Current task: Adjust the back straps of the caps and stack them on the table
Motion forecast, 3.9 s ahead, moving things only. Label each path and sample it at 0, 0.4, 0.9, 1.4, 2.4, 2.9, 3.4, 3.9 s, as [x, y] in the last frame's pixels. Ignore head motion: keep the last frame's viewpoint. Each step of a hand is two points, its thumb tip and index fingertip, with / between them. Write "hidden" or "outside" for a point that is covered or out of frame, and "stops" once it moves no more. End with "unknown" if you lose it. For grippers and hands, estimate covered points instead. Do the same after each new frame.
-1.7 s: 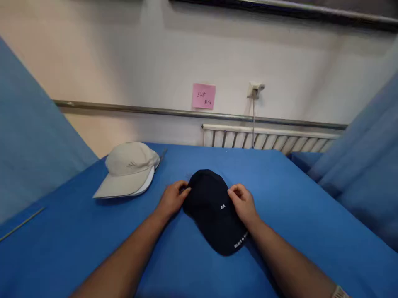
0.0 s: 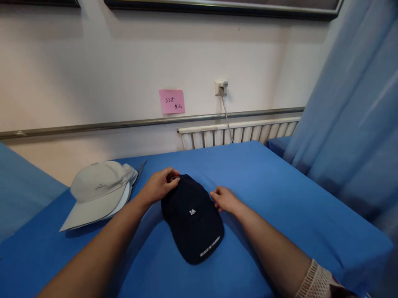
navy baseball cap: [192, 217] [181, 219] [182, 221] [182, 220] [180, 219] [180, 219] stops
left hand: [179, 180]/[179, 179] [178, 177]/[178, 176] [178, 178]/[177, 175] [170, 193]/[169, 188] [164, 192]/[162, 189] [164, 193]/[162, 190] [165, 191]/[163, 189] [156, 194]/[154, 192]
right hand: [209, 194]/[213, 198] [208, 198]/[210, 198] [202, 198]/[201, 196] [205, 198]/[202, 198] [200, 188]/[198, 187] [195, 183]/[195, 185] [196, 178]/[199, 182] [200, 219]/[198, 229]

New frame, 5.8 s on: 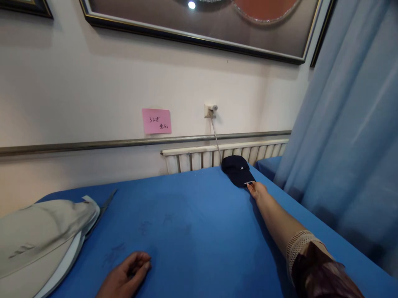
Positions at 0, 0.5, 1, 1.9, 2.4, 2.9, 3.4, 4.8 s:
beige baseball cap: [40, 246] [40, 246] [40, 246] [49, 246] [44, 245] [50, 243] [54, 241] [92, 212]

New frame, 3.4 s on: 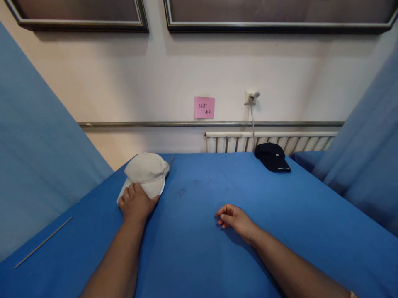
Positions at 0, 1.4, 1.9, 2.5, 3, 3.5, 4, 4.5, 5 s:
beige baseball cap: [146, 174] [170, 158] [216, 194] [215, 191] [221, 182] [217, 182] [216, 182] [216, 183] [213, 184]
left hand: [158, 193]/[140, 184] [162, 195]/[161, 182] [183, 193]/[187, 185] [191, 180]/[187, 174] [205, 187]/[202, 181] [199, 189]/[198, 182] [202, 199]/[204, 197] [203, 198]/[205, 195] [223, 230]/[226, 224]
right hand: [217, 217]/[219, 217] [236, 190]/[228, 195] [246, 186]/[246, 185] [229, 202]/[232, 203] [222, 219]/[217, 201] [244, 196]/[240, 194] [235, 204]/[239, 199] [239, 201]/[239, 202] [231, 201]/[233, 202]

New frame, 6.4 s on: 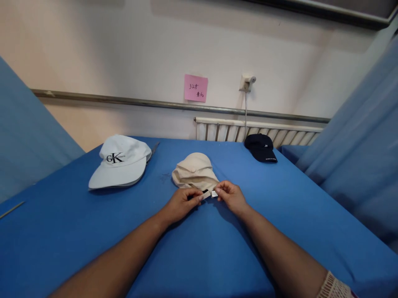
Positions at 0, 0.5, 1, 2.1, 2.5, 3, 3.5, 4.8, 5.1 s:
right hand: [214, 189]/[216, 191] [213, 190]/[215, 192] [213, 194]/[215, 194] [215, 199]/[211, 195] [214, 201]/[211, 197] [213, 202]/[211, 198] [212, 202]/[211, 200] [212, 200]/[210, 196] [210, 202]/[208, 198]

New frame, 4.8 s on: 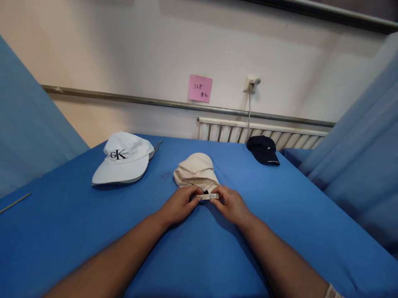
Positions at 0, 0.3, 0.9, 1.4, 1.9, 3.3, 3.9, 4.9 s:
left hand: [202, 199]/[204, 199] [206, 200]/[208, 200] [198, 194]/[203, 191] [204, 198]/[201, 204] [204, 203]/[199, 207] [207, 194]/[204, 193] [202, 186]/[200, 186] [203, 189]/[200, 187]
right hand: [213, 200]/[211, 196] [211, 202]/[208, 198] [213, 199]/[212, 194] [212, 200]/[209, 196] [209, 205]/[206, 201] [210, 197]/[208, 193] [219, 187]/[218, 184] [211, 190]/[213, 196]

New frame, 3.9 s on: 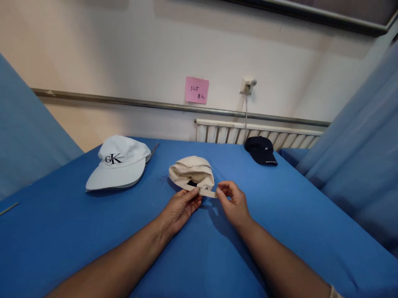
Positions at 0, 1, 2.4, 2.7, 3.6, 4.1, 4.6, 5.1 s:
left hand: [200, 190]/[198, 189] [201, 192]/[198, 190] [201, 195]/[200, 193] [204, 197]/[203, 197] [202, 193]/[207, 184] [195, 187]/[200, 182] [193, 186]/[198, 185] [199, 197]/[203, 191]
right hand: [217, 190]/[217, 187] [210, 193]/[212, 199] [215, 190]/[213, 189] [218, 188]/[219, 185] [209, 195]/[211, 192] [205, 192]/[202, 187] [203, 197]/[203, 188] [205, 193]/[206, 194]

